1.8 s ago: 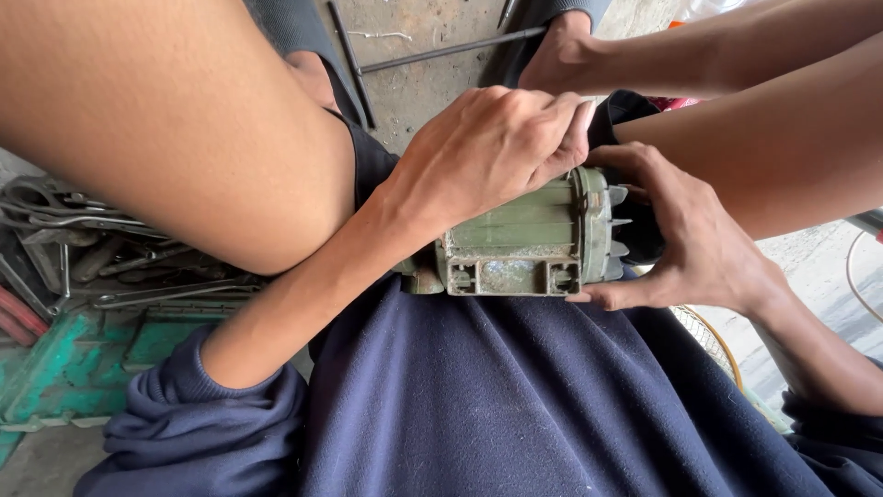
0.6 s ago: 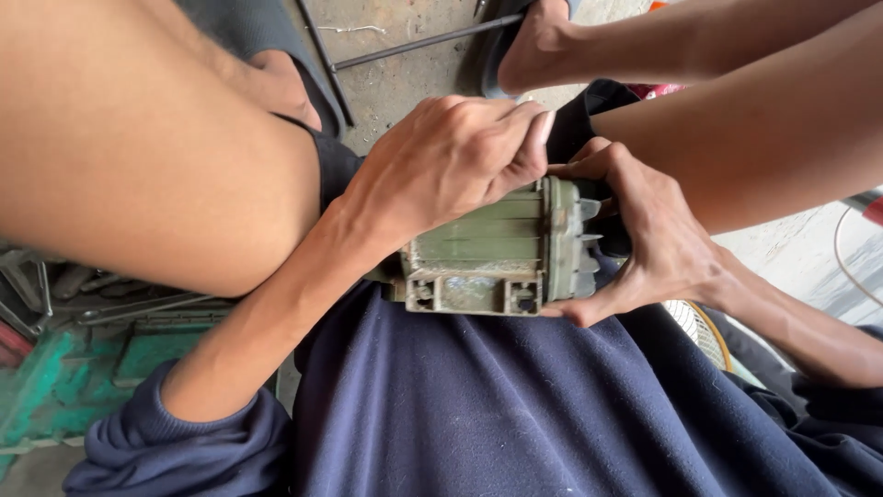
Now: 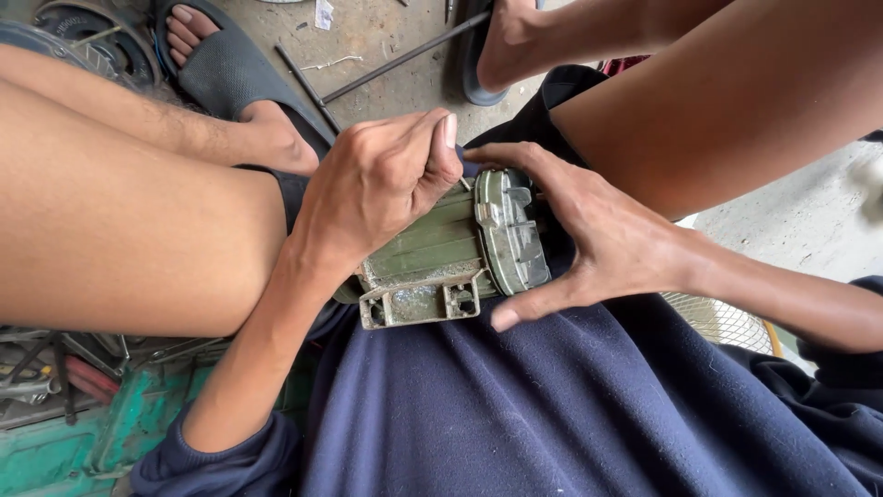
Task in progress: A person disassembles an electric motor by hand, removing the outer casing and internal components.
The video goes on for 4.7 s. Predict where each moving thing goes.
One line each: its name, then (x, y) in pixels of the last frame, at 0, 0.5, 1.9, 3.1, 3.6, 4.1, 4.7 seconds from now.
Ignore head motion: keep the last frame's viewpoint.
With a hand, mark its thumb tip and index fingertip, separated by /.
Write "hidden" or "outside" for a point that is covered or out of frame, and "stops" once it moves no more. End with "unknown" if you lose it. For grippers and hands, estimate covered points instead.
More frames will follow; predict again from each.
green electric motor with fan: (444, 248) (439, 254) (446, 261) (423, 288) (428, 304) (442, 332) (402, 326)
left hand: (448, 133)/(438, 143) (451, 139)/(452, 146) (483, 159)/(458, 162) (381, 198)/(385, 219) (398, 210)/(396, 236) (488, 356)/(413, 262) (457, 372)/(362, 345)
right hand: (511, 325)/(484, 154) (511, 318)/(501, 179) (492, 235)/(512, 240) (537, 193)/(483, 225) (506, 284)/(506, 249) (508, 336)/(525, 282) (466, 308)/(469, 283)

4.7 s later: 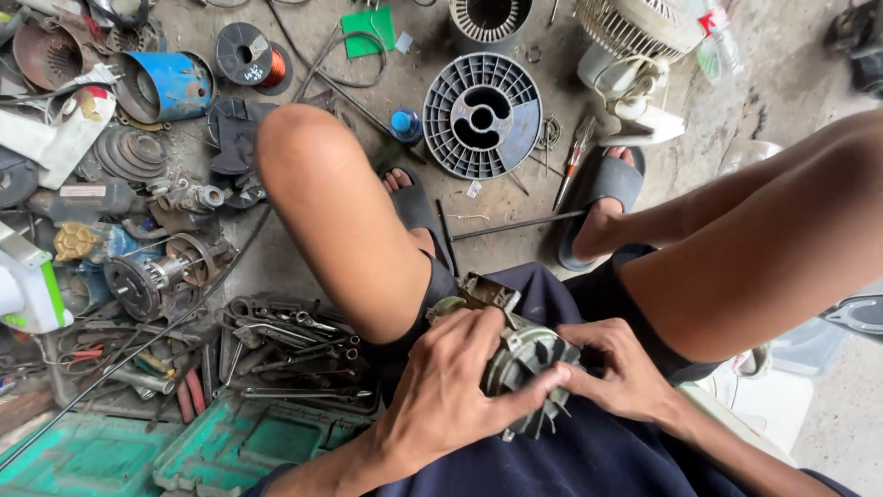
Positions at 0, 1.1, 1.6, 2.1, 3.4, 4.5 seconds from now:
green electric motor with fan: (513, 359) (479, 186) (482, 92) (478, 92) (473, 92) (471, 83)
left hand: (555, 374)/(500, 346) (473, 145)/(430, 127) (487, 34)/(443, 44) (504, 66)/(440, 66) (489, 124)/(459, 177) (482, 86)/(465, 150)
right hand: (552, 372)/(555, 363) (517, 150)/(550, 197) (499, 44)/(544, 92) (494, 95)/(557, 104) (483, 81)/(552, 98) (475, 81)/(525, 102)

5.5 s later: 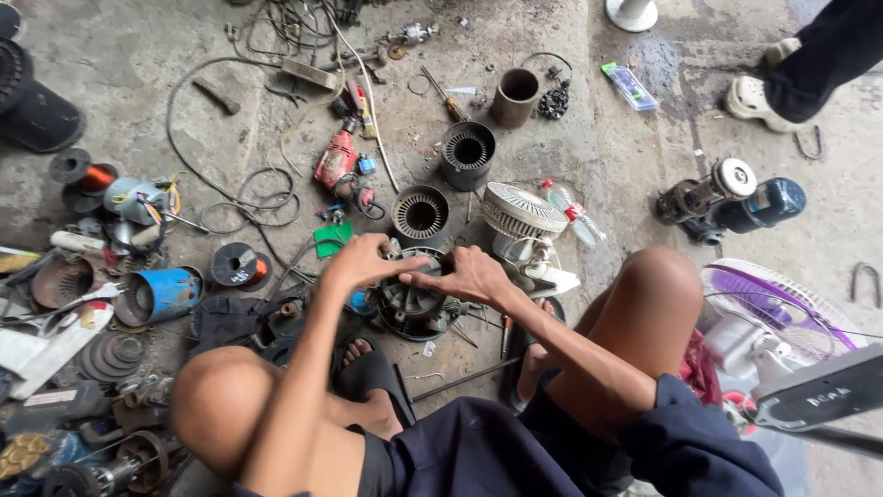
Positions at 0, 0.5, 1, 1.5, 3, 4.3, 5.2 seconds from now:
left hand: (420, 266)/(386, 264) (409, 266)/(383, 261) (419, 273)/(380, 273) (406, 265)/(397, 309) (415, 309)/(392, 317) (377, 293)/(374, 286) (370, 270)/(376, 257)
right hand: (413, 276)/(455, 289) (415, 271)/(457, 288) (415, 283)/(460, 293) (416, 269)/(462, 282) (402, 273)/(436, 241) (408, 308)/(390, 250) (404, 294)/(406, 239)

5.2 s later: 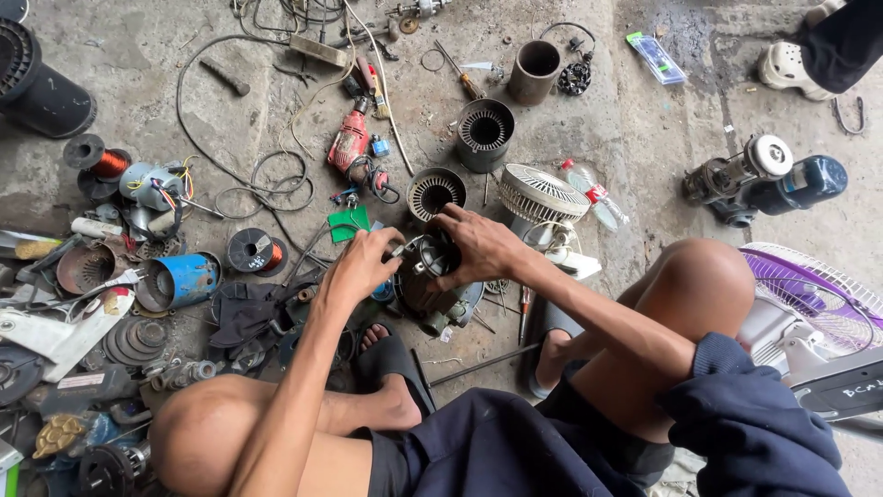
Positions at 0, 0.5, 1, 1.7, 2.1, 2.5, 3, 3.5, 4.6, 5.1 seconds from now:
green electric motor with fan: (430, 279) (441, 278) (445, 263) (444, 260) (446, 265) (450, 261) (447, 266) (446, 260) stops
left hand: (396, 262)/(402, 247) (417, 247)/(418, 236) (425, 225)/(424, 227) (426, 229)/(429, 237) (426, 231)/(427, 237) (425, 228)/(425, 234) (431, 230)/(426, 230) (422, 231)/(419, 234) stops
right hand: (435, 291)/(436, 228) (450, 281)/(459, 225) (447, 280)/(464, 225) (462, 284)/(452, 234) (496, 290)/(504, 274) (471, 266)/(491, 223) (470, 276)/(462, 226) (463, 269)/(472, 224) (476, 269)/(480, 226) (485, 280)/(470, 221)

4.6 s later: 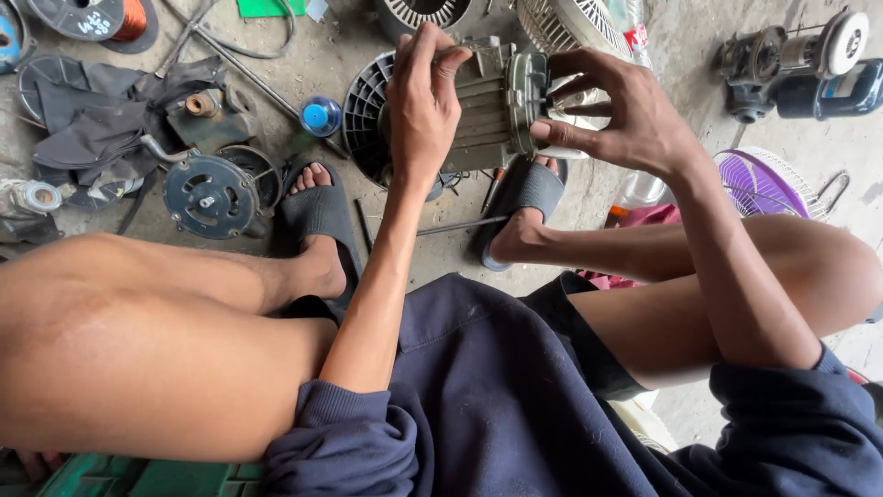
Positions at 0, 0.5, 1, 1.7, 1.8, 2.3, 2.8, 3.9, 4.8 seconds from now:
left hand: (460, 44)/(451, 50) (467, 45)/(459, 53) (526, 79)/(466, 46) (535, 88)/(478, 44) (535, 90)/(478, 45) (534, 88)/(478, 44) (533, 88)/(477, 47) (545, 103)/(476, 47) (525, 79)/(466, 57)
right hand: (535, 140)/(549, 63) (539, 159)/(550, 53) (542, 143)/(553, 62) (558, 133)/(553, 74) (560, 129)/(556, 83) (562, 124)/(575, 50) (545, 107)/(545, 64) (557, 61)/(567, 92) (541, 119)/(542, 67)

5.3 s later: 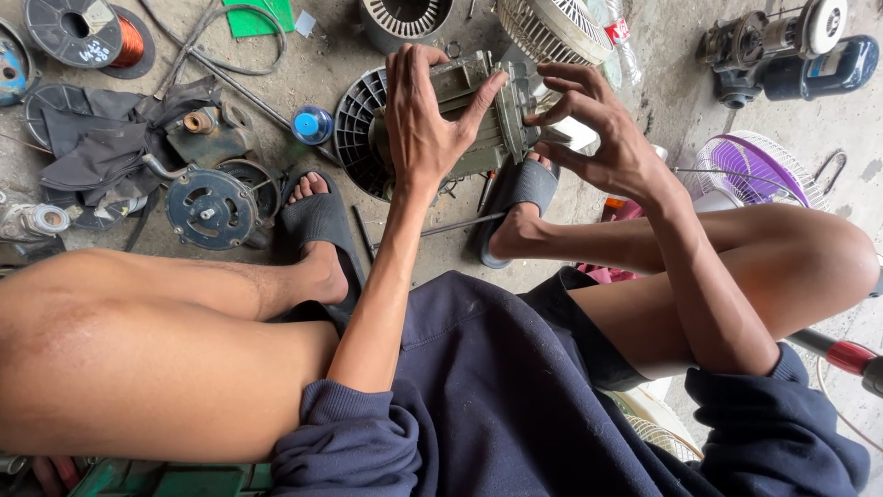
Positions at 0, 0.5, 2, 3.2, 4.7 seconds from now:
green electric motor with fan: (465, 117) (460, 120) (460, 129) (463, 135) (395, 102)
left hand: (502, 84)/(444, 67) (502, 86)/(443, 68) (446, 75)/(431, 74) (450, 79)/(433, 79) (330, 69)/(330, 61)
right hand: (535, 161)/(531, 132) (526, 136)/(533, 48) (483, 159)/(505, 71) (495, 188)/(494, 74) (359, 182)/(397, 17)

